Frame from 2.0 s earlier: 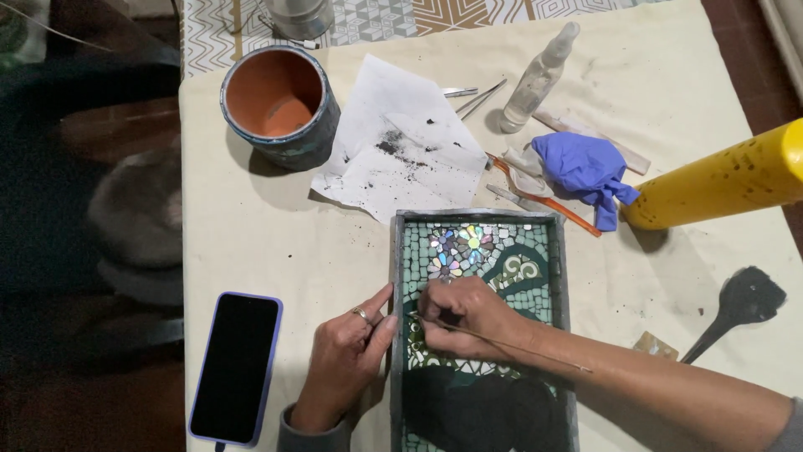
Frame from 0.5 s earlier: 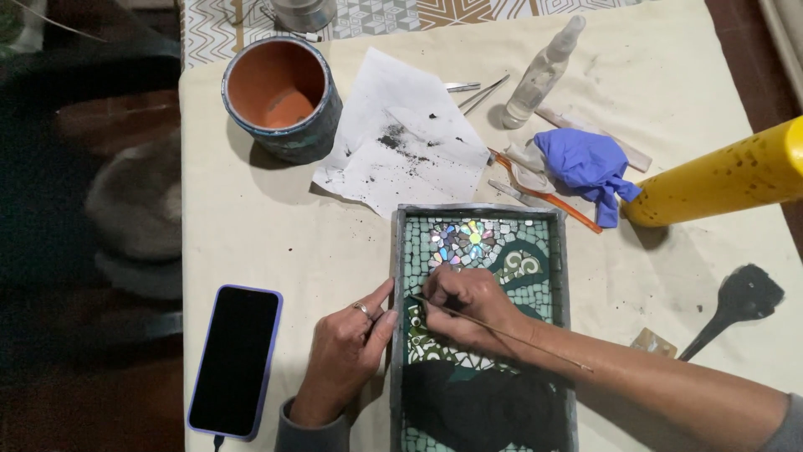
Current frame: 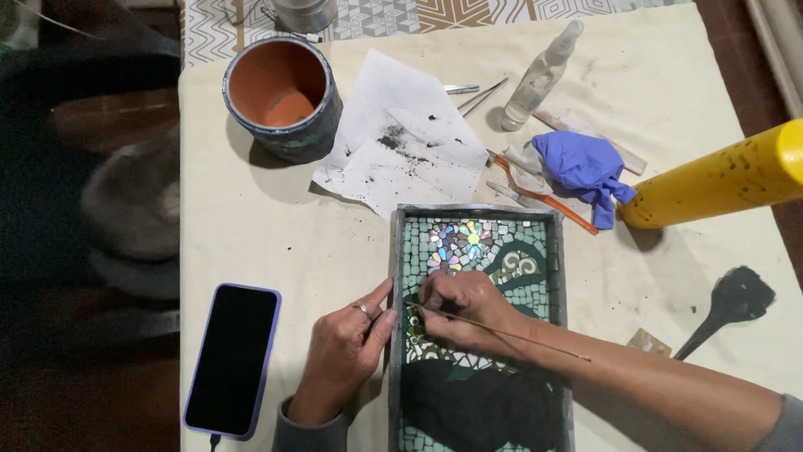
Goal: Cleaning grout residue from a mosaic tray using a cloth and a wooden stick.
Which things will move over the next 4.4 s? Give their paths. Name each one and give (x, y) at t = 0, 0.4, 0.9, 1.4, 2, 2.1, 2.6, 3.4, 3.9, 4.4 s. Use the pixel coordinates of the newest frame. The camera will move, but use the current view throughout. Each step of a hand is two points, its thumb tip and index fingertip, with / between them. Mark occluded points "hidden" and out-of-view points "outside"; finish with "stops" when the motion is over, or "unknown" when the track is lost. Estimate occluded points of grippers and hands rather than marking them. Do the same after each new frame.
thin wooden stick: (499, 331) (498, 332) (500, 331) (504, 330) (500, 328) (502, 329) (501, 330) (498, 354) stops
right hand: (418, 319)/(440, 319) (422, 320)/(442, 316) (421, 319)/(440, 320) (424, 318)/(447, 314) (421, 315)/(445, 317) (424, 315)/(445, 314) (423, 317)/(443, 318) (416, 327)/(438, 324) (423, 338)/(437, 334) (419, 340)/(431, 343)

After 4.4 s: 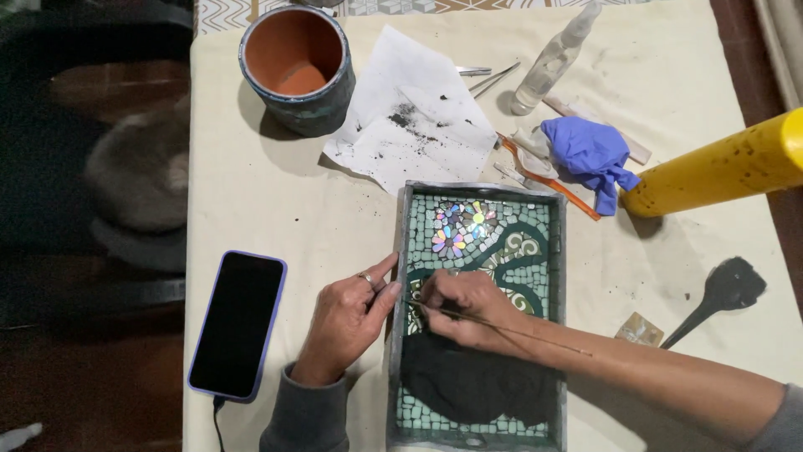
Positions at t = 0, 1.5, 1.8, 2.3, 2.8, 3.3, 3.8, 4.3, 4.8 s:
thin wooden stick: (499, 328) (511, 314) (512, 310) (494, 405) (501, 415) (511, 395) (508, 332) (505, 364) (517, 382)
black cloth: (478, 378) (478, 378) (478, 378) (460, 367) (456, 379) (490, 274) (499, 334) (487, 347) (489, 354)
left hand: (395, 287)/(398, 258) (393, 289)/(392, 258) (394, 290)/(393, 259) (388, 288)/(390, 264) (383, 287)/(388, 271) (383, 285)/(396, 256) (383, 280)/(399, 252) (387, 284)/(387, 281) (389, 288)/(394, 262)
right hand: (422, 312)/(433, 316) (430, 309)/(445, 309) (431, 310)/(445, 311) (440, 395)/(449, 390) (442, 417)/(450, 403) (434, 376)/(441, 374) (441, 291)/(427, 290) (446, 335)/(415, 337) (445, 352)/(420, 332)

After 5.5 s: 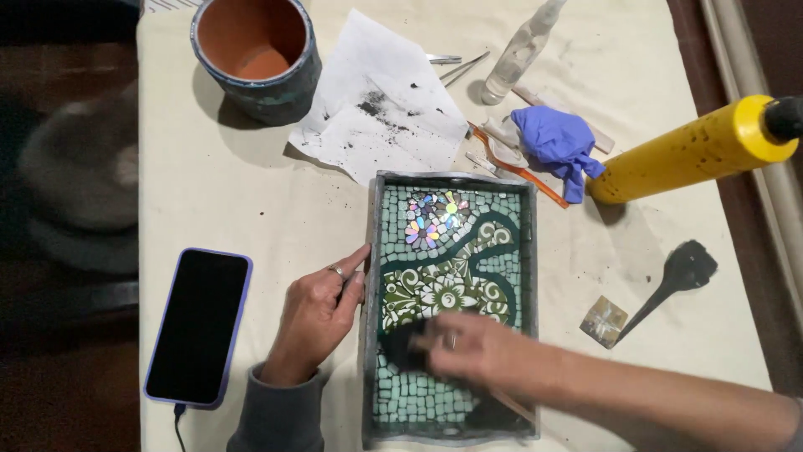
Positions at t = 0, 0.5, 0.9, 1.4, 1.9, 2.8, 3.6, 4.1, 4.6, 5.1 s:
thin wooden stick: (496, 393) (499, 413) (452, 411) (445, 388) (440, 377) (488, 405) (474, 395) (454, 388) (474, 386) (458, 392)
black cloth: (459, 368) (481, 384) (486, 368) (486, 368) (486, 368) (467, 371) (441, 360) (433, 357) (456, 355) (451, 339)
left hand: (361, 280)/(366, 250) (359, 278)/(349, 299) (384, 286)/(369, 251) (383, 283)/(368, 248) (381, 284)/(369, 246) (381, 286)/(368, 251) (380, 289)/(369, 254) (371, 281)/(371, 253) (377, 285)/(370, 252) (370, 285)/(375, 254)
right hand: (426, 364)/(405, 345) (481, 428)/(482, 413) (427, 387)/(438, 396) (422, 363)/(431, 369) (421, 361)/(428, 364) (470, 414)/(448, 393) (442, 355)/(418, 333) (415, 344)/(400, 329) (442, 348)/(433, 317) (422, 349)/(407, 336)

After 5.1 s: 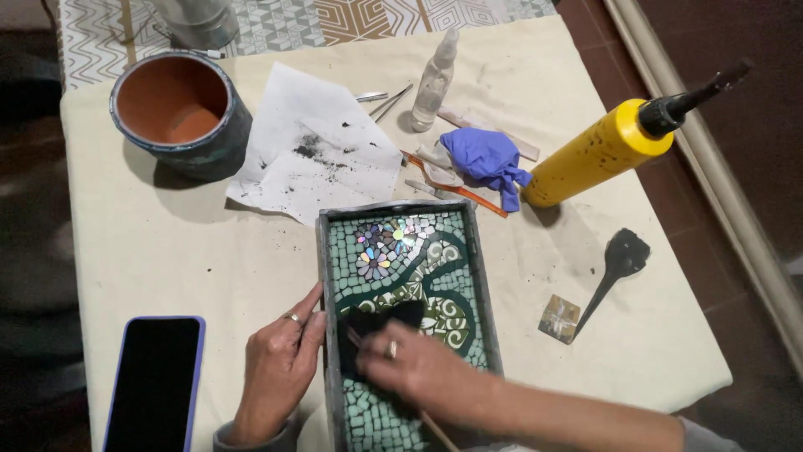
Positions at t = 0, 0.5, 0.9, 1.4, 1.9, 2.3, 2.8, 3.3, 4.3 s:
thin wooden stick: (418, 411) (423, 399) (436, 404) (506, 355) (491, 445) (492, 389) (493, 393) (491, 395) (487, 400)
black cloth: (408, 358) (410, 398) (411, 402) (438, 352) (431, 290) stops
left hand: (319, 317)/(321, 284) (310, 310)/(315, 277) (305, 310)/(315, 282) (308, 316)/(308, 328) (333, 316)/(313, 281) stops
right hand: (379, 373)/(362, 363) (372, 389)/(360, 392) (380, 403)/(391, 403) (420, 314)/(408, 318) (407, 433)/(426, 438) (415, 404)/(428, 405) stops

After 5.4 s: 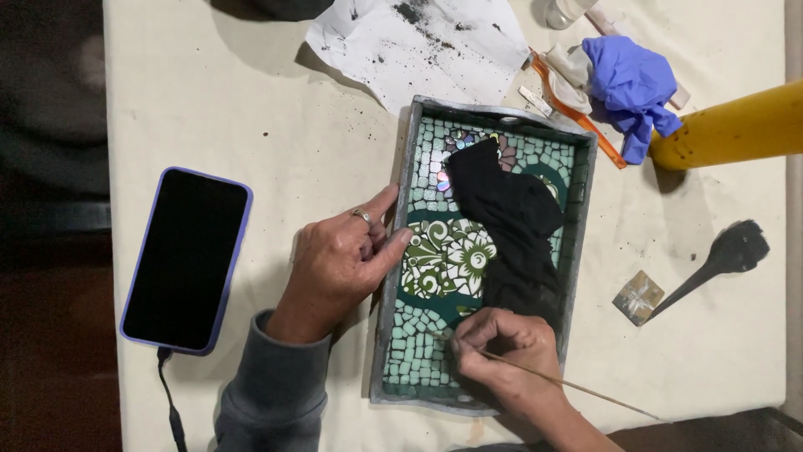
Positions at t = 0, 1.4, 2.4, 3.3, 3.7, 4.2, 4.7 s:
thin wooden stick: (550, 378) (541, 384) (536, 383) (540, 383) (540, 384) (538, 386) (537, 403)
right hand: (459, 356)/(469, 360) (450, 358)/(465, 370) (446, 359)/(457, 367) (448, 360)/(461, 369) (450, 360)/(464, 371) (445, 368)/(462, 377) (445, 373)/(467, 380)

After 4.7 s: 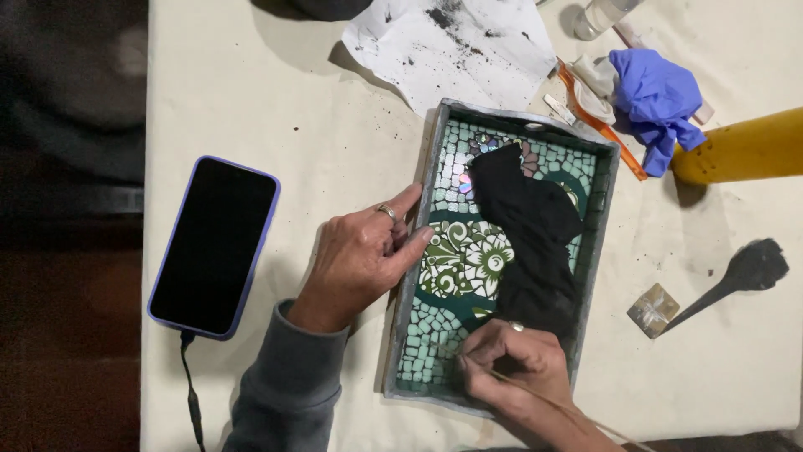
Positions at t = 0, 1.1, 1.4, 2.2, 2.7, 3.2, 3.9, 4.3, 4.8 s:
thin wooden stick: (553, 404) (556, 393) (529, 390) (515, 390) (512, 390) (514, 388) (514, 392) (513, 394) (522, 401)
right hand: (461, 369)/(483, 377) (456, 363)/(476, 375) (438, 365)/(456, 373) (428, 366)/(445, 374) (426, 366)/(444, 372) (430, 365)/(445, 369) (429, 372)/(445, 379) (428, 374)/(441, 378) (437, 368)/(464, 379)

